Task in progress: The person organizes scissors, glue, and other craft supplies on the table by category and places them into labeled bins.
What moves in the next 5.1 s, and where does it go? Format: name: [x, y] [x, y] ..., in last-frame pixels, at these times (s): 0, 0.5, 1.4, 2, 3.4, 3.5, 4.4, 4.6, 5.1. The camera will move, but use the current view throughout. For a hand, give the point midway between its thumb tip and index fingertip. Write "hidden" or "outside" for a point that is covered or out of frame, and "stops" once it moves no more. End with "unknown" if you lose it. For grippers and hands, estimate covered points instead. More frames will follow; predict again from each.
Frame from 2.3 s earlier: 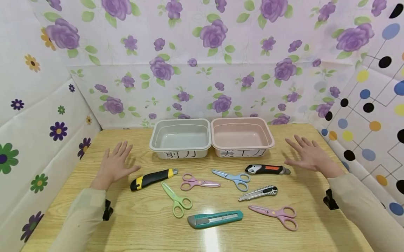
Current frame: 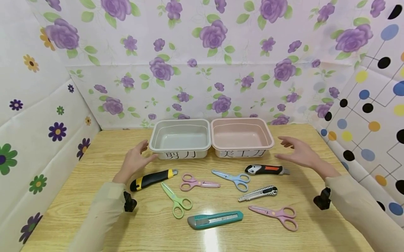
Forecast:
right hand: [272, 145] [263, 146] [229, 163] [214, 173] [204, 183] [204, 183] [202, 182] [202, 182] [203, 177]

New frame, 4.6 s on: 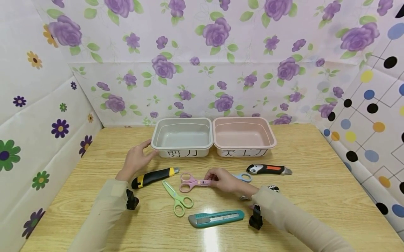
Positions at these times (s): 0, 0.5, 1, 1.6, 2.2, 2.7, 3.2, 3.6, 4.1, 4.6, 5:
small pink scissors: [196, 183] [197, 178] [195, 172] [191, 160] [190, 151] [188, 144] [187, 138] [188, 140] [189, 142] [189, 144] [179, 145]
right hand: [203, 181] [205, 176] [203, 171] [199, 160] [198, 151] [196, 143] [194, 138] [193, 138] stops

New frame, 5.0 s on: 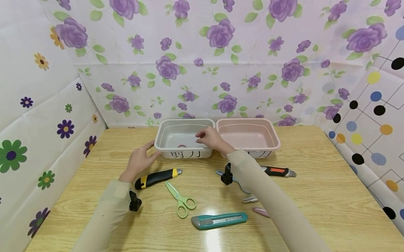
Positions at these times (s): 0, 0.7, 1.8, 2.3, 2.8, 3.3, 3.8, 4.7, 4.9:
right hand: [194, 139] [198, 139] [228, 166] [240, 175] [243, 179] [243, 181] stops

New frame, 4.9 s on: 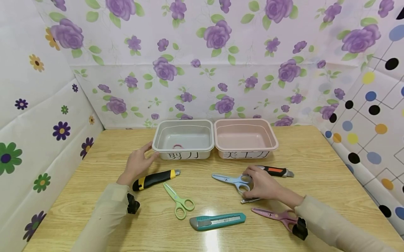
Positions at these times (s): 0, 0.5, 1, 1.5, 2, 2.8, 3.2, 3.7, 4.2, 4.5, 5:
blue scissors: [234, 181] [232, 181] [232, 180] [230, 179] [228, 178] [220, 164] [214, 158] [208, 148] [204, 140] [203, 136] [199, 131]
right hand: [239, 183] [237, 182] [237, 180] [234, 179] [231, 177] [225, 165] [220, 158] [213, 147] [209, 139] [208, 137] [203, 131]

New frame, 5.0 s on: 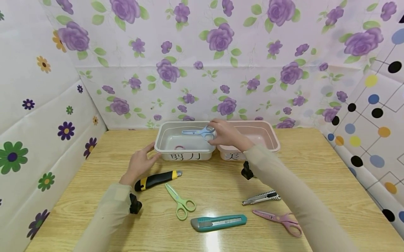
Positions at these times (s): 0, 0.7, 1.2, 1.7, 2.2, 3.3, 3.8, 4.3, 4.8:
blue scissors: [201, 132] [197, 136] [195, 140] [192, 141] [195, 146] stops
right hand: [205, 133] [199, 136] [198, 138] [196, 137] [195, 136] [193, 144] [191, 154] [190, 169] [184, 186]

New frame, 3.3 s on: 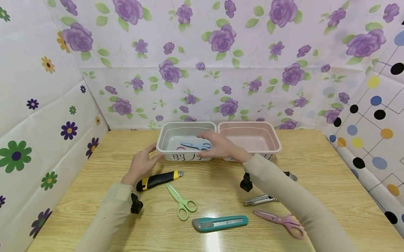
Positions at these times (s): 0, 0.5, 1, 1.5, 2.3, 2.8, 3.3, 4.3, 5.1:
right hand: [195, 145] [193, 155] [192, 170] [185, 186] [182, 202] [183, 205] [182, 206] [185, 202] [188, 194]

